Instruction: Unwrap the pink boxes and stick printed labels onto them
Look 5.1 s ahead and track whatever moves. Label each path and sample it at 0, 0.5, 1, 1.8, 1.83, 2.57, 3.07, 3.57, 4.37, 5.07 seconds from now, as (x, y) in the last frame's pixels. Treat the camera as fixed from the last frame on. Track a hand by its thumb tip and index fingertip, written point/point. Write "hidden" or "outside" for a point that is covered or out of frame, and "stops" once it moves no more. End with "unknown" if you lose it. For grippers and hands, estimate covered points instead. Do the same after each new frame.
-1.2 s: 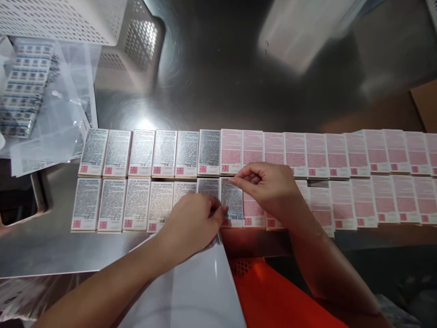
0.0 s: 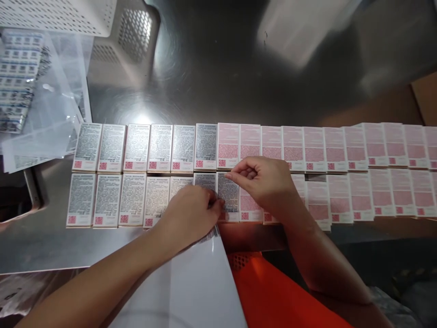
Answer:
white label backing sheet: (188, 287) (172, 307) outside (139, 286) (138, 291) (155, 294) (166, 238) outside (205, 289) (207, 279)
silver printed label: hidden hidden hidden hidden hidden hidden hidden (287, 216) (258, 197) (253, 194)
left hand: (217, 200)/(211, 219) (222, 208)/(214, 220) outside/(36, 198) (140, 225)/(142, 220) (140, 226)/(142, 221) (146, 225)/(143, 216) (107, 188)/(116, 184) (221, 207)/(212, 219) (247, 204)/(242, 227) (241, 205)/(241, 226)
right hand: (226, 172)/(233, 178) (230, 184)/(234, 166) (228, 210)/(230, 190) (158, 238)/(155, 226) (158, 238)/(155, 230) (175, 236)/(161, 245) (142, 314)/(138, 310) (289, 230)/(311, 205) (261, 175)/(268, 181) (254, 174)/(263, 180)

